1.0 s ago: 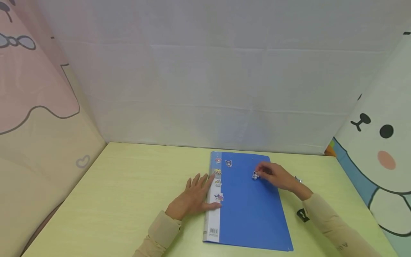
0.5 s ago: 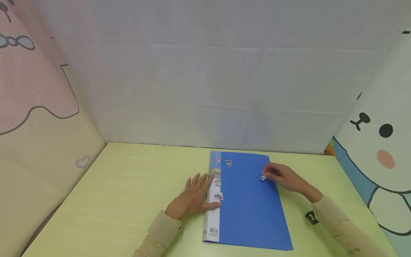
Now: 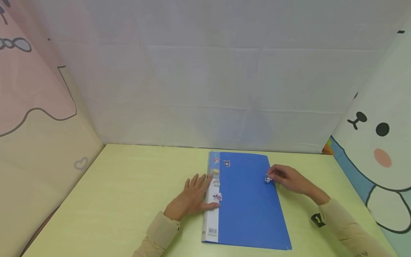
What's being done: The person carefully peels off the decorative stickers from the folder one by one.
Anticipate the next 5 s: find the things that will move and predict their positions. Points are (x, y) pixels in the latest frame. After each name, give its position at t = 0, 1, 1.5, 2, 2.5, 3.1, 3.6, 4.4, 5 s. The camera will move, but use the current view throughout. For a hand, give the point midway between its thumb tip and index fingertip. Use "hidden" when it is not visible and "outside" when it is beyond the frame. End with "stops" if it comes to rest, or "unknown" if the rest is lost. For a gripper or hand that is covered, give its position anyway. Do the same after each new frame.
purple and white cartoon sticker: (268, 179) (286, 185) (294, 189) (295, 190) (297, 190) hidden hidden (297, 190) (297, 190)
right hand: (270, 176) (287, 182) (295, 186) unknown

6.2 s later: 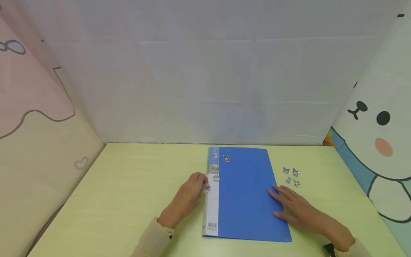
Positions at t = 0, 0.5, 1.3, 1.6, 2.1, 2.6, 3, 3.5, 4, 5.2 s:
purple and pink cartoon sticker: (207, 188) (198, 191) (196, 193) (196, 193) hidden hidden hidden hidden hidden hidden
left hand: (204, 184) (195, 187) (195, 191) (196, 190) (198, 186) (203, 181) (207, 178) (212, 177) (215, 176) unknown

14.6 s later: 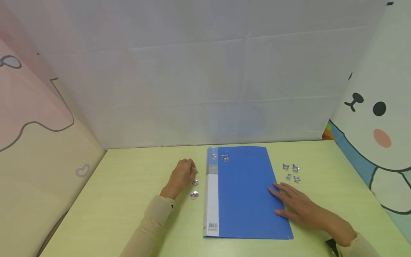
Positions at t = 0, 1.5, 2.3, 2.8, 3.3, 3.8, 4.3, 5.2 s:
left hand: (193, 169) (210, 158) (218, 157) (223, 158) (224, 159) (224, 157) (222, 156) (214, 157)

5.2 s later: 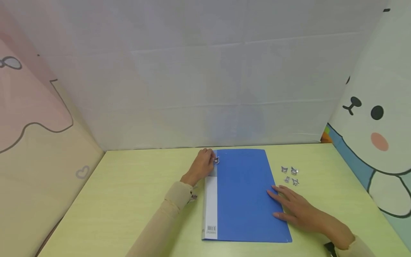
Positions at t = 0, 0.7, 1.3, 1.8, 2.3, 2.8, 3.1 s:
dark-eared cartoon sticker: (216, 161) (207, 162) (200, 163) (195, 164) (193, 166) stops
left hand: (213, 159) (204, 160) (197, 162) (192, 163) stops

